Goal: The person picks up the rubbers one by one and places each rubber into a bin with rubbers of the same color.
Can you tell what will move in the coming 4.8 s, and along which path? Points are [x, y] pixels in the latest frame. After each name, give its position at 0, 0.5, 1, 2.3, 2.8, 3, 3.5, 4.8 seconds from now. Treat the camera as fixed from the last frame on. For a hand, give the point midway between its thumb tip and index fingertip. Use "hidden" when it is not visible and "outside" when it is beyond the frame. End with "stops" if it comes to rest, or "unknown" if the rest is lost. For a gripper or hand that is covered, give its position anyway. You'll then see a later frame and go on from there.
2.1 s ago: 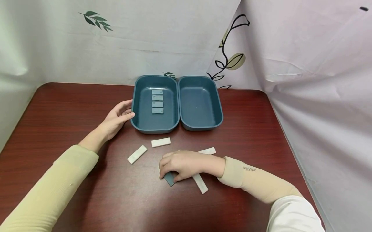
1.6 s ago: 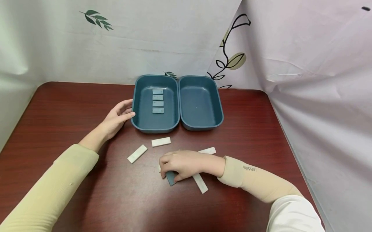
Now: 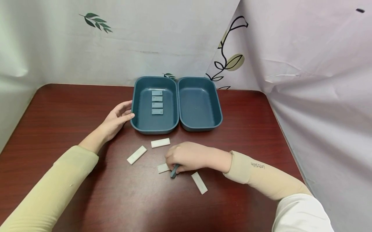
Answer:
blue rubber eraser: [174, 171] [170, 160] [165, 145] [158, 121] stops
right hand: [172, 174] [167, 164] [162, 148] [155, 121] [154, 118] stops

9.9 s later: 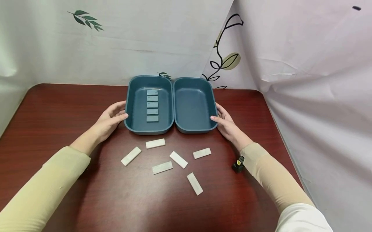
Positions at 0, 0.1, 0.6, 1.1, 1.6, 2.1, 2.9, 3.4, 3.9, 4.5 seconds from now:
left hand: [123, 108] [123, 107] [120, 111] [115, 127] [119, 141] [126, 151] [129, 156] [130, 157] [130, 158] [132, 160]

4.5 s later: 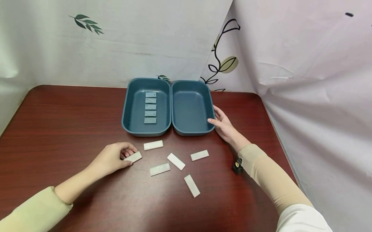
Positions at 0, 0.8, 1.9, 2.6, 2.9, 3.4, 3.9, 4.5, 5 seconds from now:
white rubber eraser: [132, 159] [135, 158] [150, 124] [164, 111] [170, 104] [181, 96] [187, 95] stops
left hand: [130, 161] [135, 158] [149, 123] [164, 110] [170, 103] [180, 94] [187, 92] [187, 93] [188, 95]

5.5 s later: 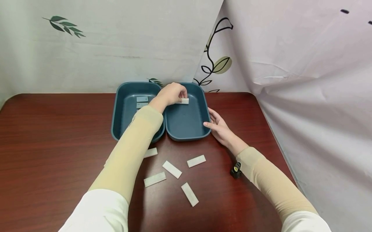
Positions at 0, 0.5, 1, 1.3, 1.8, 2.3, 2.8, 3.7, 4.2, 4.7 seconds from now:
left hand: [181, 99] [181, 99] [182, 97] [181, 97] [180, 96] [181, 97] [182, 95] [173, 98] [158, 108] [140, 127]

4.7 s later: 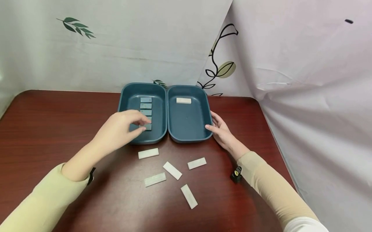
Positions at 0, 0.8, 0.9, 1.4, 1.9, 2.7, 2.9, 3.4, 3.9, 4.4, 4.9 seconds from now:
left hand: [143, 127] [134, 154] [133, 155] [131, 157] [132, 155] [141, 155] [142, 156] [142, 157] [143, 159] stops

